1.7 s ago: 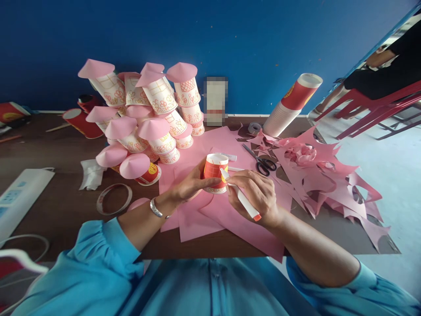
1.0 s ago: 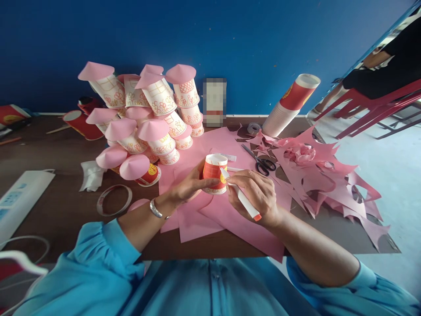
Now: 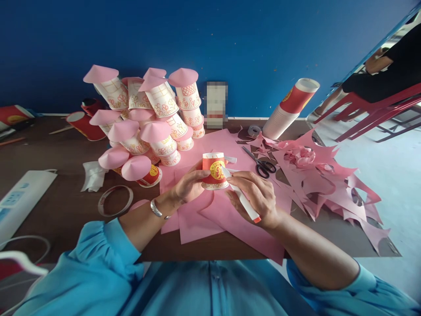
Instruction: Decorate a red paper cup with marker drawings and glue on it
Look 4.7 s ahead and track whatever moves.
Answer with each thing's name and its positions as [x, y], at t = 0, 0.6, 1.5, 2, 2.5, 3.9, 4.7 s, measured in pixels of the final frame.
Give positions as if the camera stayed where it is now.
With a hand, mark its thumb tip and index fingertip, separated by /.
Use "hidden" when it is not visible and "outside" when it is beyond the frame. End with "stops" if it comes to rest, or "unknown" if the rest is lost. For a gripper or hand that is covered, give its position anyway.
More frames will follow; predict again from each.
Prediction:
red paper cup with yellow emblem: [214, 171] [213, 170] [211, 168] [206, 162] [203, 160] [215, 179] [215, 179]
white marker with red end: [245, 203] [244, 178] [239, 171] [240, 155] [233, 169] [225, 161] [224, 149]
left hand: [212, 170]/[224, 157] [214, 172]/[220, 160] [209, 171]/[215, 154] [214, 170]/[204, 152] [216, 165]/[202, 150] unknown
right hand: [229, 188]/[224, 181] [233, 175]/[230, 161] [214, 190]/[226, 151] [234, 161]/[228, 150] [225, 166]/[227, 162] [223, 159]/[226, 161] [214, 156]/[214, 154]

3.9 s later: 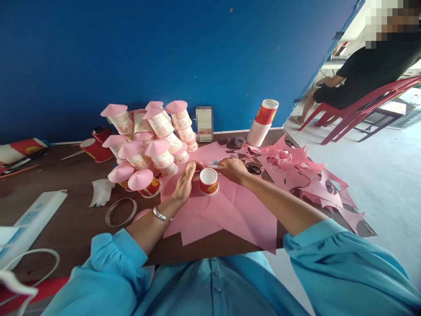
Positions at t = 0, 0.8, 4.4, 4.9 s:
white marker with red end: [215, 167] [211, 158] [221, 169] [221, 169]
right hand: [216, 167]/[219, 169] [208, 165]/[208, 164] unknown

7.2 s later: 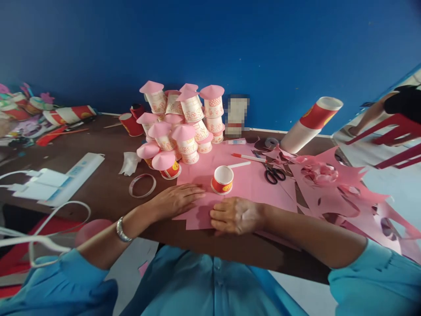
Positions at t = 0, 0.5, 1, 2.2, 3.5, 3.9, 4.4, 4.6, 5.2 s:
red paper cup with yellow emblem: [222, 180] [222, 180] [222, 180] [222, 180] [211, 170] [214, 168] [222, 166] stops
left hand: [194, 202]/[205, 195] [192, 195]/[204, 192] [188, 196]/[200, 194] [205, 194]/[204, 175] [213, 180]/[208, 164] [213, 178]/[208, 158] [210, 180]/[208, 162] [207, 178]/[207, 164] [205, 188]/[205, 188]
right hand: [213, 233]/[216, 223] [207, 212]/[209, 214] [205, 215]/[205, 216] [202, 218]/[210, 217] [224, 176]/[218, 166] [218, 180]/[218, 162] [218, 176]/[223, 155] [218, 176]/[224, 155] [217, 173]/[224, 155]

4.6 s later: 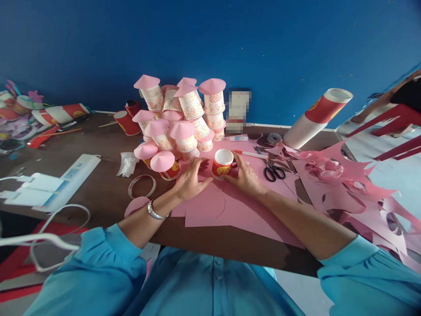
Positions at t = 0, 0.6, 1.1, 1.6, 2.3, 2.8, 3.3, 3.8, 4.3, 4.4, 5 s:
white marker with red cap: [251, 154] [251, 154] [251, 154] [251, 154] [251, 154] [251, 154] [251, 154] [246, 153] [245, 145] [245, 145] [246, 152]
left hand: [209, 177]/[208, 162] [208, 187]/[208, 188] [208, 179]/[207, 156] [220, 166]/[217, 156] [215, 166]/[217, 155] [219, 167]/[215, 154] [214, 174]/[217, 154] [212, 176]/[214, 151] [216, 174]/[211, 146] [217, 174]/[212, 147] [218, 174]/[220, 156]
right hand: [220, 174]/[225, 153] [218, 171]/[225, 152] [220, 172]/[223, 154] [219, 174]/[219, 156] [227, 167]/[220, 159] [226, 166]/[223, 165] [238, 160]/[238, 161] [250, 154]/[245, 153] [245, 150]/[244, 148] [245, 151]/[242, 149] [252, 153]/[248, 153]

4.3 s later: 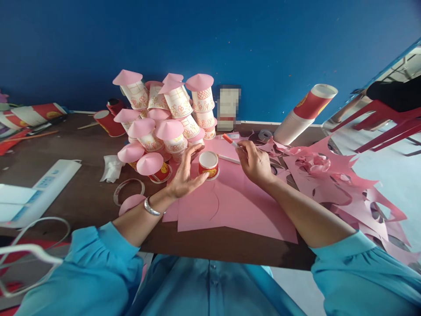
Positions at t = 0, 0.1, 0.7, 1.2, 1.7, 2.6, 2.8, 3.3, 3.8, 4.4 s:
left hand: [208, 175]/[201, 145] [209, 175]/[202, 147] [209, 175]/[210, 156] [155, 195]/[162, 194] [135, 201]/[137, 202] [153, 206]/[155, 209] [154, 203]/[158, 204] [142, 205]/[144, 208] [148, 203]/[152, 202] [202, 164]/[206, 166]
right hand: [236, 148]/[235, 147] [236, 149]/[233, 147] [243, 151]/[239, 151] [241, 151]/[237, 147] [233, 156]/[230, 153] [231, 157]/[228, 156] [234, 154]/[229, 152] [243, 149]/[239, 148] [239, 141]/[232, 135] [239, 135]/[233, 132]

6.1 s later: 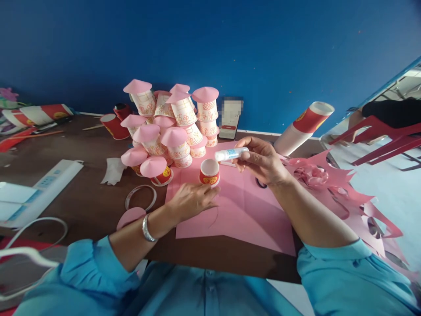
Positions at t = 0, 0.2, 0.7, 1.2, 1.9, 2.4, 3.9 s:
white and blue glue tube: [232, 154] [227, 158] [208, 174] [206, 172] [207, 176] [221, 165] [227, 164]
left hand: [218, 199]/[215, 191] [222, 201]/[214, 191] [208, 178]/[199, 174] [205, 177]/[198, 172] [208, 181]/[199, 175] [213, 187]/[197, 164] [211, 185]/[210, 169]
right hand: [241, 153]/[236, 149] [237, 157]/[232, 153] [213, 183]/[217, 174] [215, 175]/[212, 175] [220, 173]/[223, 185] [226, 165]/[224, 160] [213, 169]/[220, 167]

